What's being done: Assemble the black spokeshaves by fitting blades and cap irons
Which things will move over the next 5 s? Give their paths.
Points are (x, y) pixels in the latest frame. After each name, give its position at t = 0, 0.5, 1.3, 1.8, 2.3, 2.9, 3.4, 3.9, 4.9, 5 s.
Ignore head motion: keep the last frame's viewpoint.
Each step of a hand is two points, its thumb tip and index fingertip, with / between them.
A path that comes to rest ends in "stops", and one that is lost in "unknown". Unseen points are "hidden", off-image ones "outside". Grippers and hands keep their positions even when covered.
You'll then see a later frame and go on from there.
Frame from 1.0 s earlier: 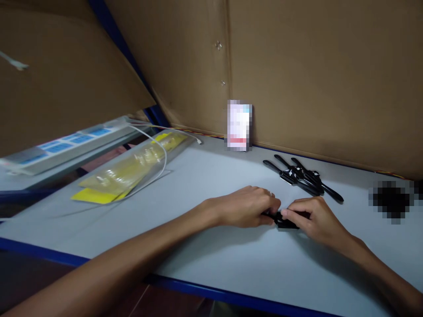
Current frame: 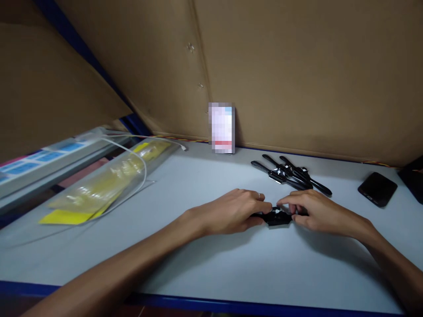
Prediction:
left hand: (261, 218)/(260, 221) (263, 219)/(262, 220) (261, 220)/(262, 219) (261, 220)/(263, 218) (261, 220)/(262, 220) (261, 221)/(261, 219) (261, 221)/(261, 219) (261, 220)/(261, 219) (260, 216)/(267, 212) (260, 216)/(267, 212)
right hand: (301, 215)/(291, 220) (299, 219)/(294, 220) (294, 217)/(283, 212) (279, 205)/(273, 210) (285, 213)/(273, 220) (288, 211)/(270, 217) (289, 210)/(283, 221) (288, 211)/(274, 219) (301, 214)/(281, 210) (298, 214)/(283, 213)

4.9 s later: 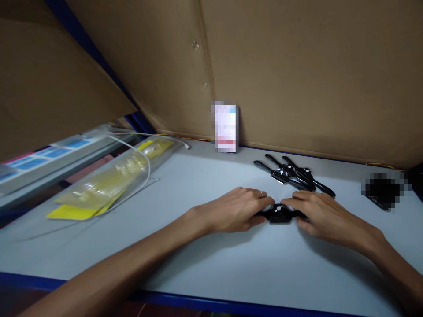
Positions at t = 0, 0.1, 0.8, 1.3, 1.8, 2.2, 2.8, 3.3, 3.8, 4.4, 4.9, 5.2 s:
right hand: (304, 215)/(284, 211) (301, 215)/(285, 213) (298, 214)/(290, 216) (299, 213)/(291, 216) (298, 214)/(290, 215) (299, 213)/(283, 212) (299, 214)/(290, 215) (300, 214)/(292, 217) (283, 207)/(280, 202) (280, 206)/(284, 212) (292, 191)/(300, 203) (301, 218)/(294, 213)

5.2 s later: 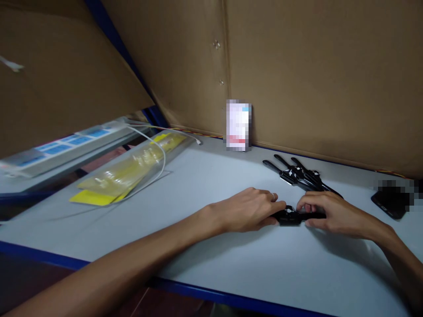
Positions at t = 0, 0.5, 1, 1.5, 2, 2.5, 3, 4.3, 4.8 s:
black spokeshave: (289, 216) (288, 216) (289, 217) (288, 218) (285, 220) (287, 205) (286, 201) (285, 177) (285, 177)
black spokeshave: (312, 177) (312, 177) (312, 177) (312, 177) (312, 177) (312, 177) (312, 177) (288, 208) (285, 216)
left hand: (274, 220)/(274, 214) (274, 219)/(274, 217) (273, 219)/(272, 220) (278, 224)/(275, 217) (286, 236)/(275, 219) (280, 204)/(273, 197) (270, 192)/(273, 192) (280, 192)/(281, 186) (291, 232)/(281, 212)
right hand: (308, 220)/(302, 215) (305, 219)/(304, 218) (307, 221)/(304, 219) (289, 212)/(296, 219) (289, 211)/(292, 218) (294, 197)/(297, 205) (326, 188)/(322, 187) (312, 216)/(305, 214) (294, 214)/(285, 218)

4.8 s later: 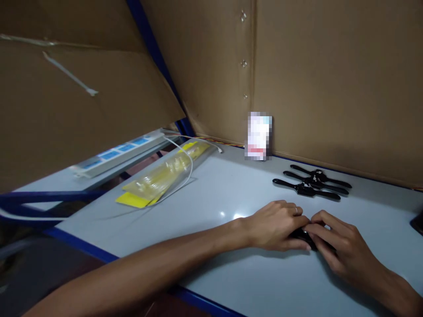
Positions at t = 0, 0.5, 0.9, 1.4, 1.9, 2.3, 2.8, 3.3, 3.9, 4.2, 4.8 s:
black spokeshave: (305, 235) (306, 243) (306, 243) (308, 245) (308, 247) (314, 257) (311, 239) stops
left hand: (313, 254)/(301, 230) (307, 261)/(301, 236) (305, 262)/(302, 241) (309, 260)/(303, 244) (307, 259)/(304, 246) (306, 264)/(310, 246) (309, 255)/(306, 234) stops
right hand: (316, 234)/(306, 238) (322, 240)/(303, 244) (322, 240)/(303, 248) (328, 245)/(303, 249) (332, 248)/(304, 250) (329, 246)/(314, 264) (324, 231)/(308, 233) (328, 232)/(310, 232) (329, 230)/(311, 231) (328, 234)/(319, 247) (327, 237)/(310, 240)

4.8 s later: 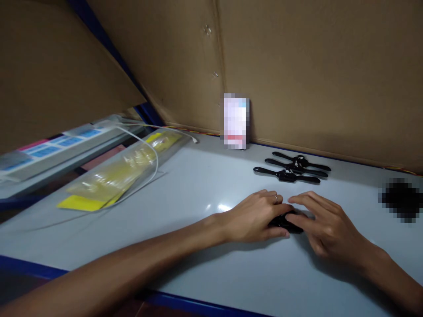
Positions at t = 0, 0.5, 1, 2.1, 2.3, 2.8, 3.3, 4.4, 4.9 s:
black spokeshave: (286, 176) (286, 176) (286, 176) (286, 176) (286, 176) (286, 176) (286, 176) (309, 181) (296, 203)
black spokeshave: (291, 223) (291, 221) (292, 222) (292, 224) (292, 223) (292, 218) (292, 219) (290, 217) (257, 167)
black cap iron: (291, 221) (291, 219) (292, 220) (304, 200) (300, 197) (321, 190) (340, 183) hidden (335, 187)
slotted steel blade: hidden hidden hidden (291, 220) (291, 220) (299, 197) (328, 194) hidden hidden
small silver thumbscrew: (290, 217) (290, 216) (292, 217) (357, 210) stops
left hand: (290, 237)/(290, 215) (289, 237)/(289, 215) (289, 237)/(292, 213) (285, 234)/(285, 210) (285, 235)/(287, 209) (283, 228)/(286, 206) (283, 225)/(298, 207) (280, 222)/(295, 209) (251, 166)/(259, 159)
right hand: (306, 218)/(290, 223) (308, 218)/(297, 232) (306, 216)/(296, 227) (306, 194)/(312, 204) (299, 204)/(301, 210) (302, 193)/(308, 201) (328, 184)/(331, 190) (319, 194)/(322, 199) (312, 213)/(322, 222)

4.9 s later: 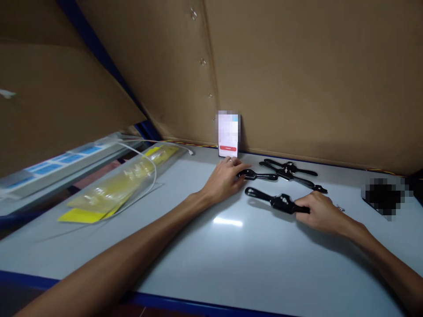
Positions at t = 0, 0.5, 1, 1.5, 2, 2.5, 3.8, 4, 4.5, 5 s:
left hand: (243, 174)/(250, 167) (272, 213)/(270, 210) (267, 210)/(274, 207) stops
right hand: (300, 215)/(309, 222) (298, 217)/(304, 218) (285, 206)/(277, 207) (288, 208)/(278, 212) (292, 208)/(280, 207) (291, 206)/(282, 214) (295, 203)/(284, 210) (291, 204)/(283, 207) (292, 204)/(278, 205) (291, 202)/(278, 205)

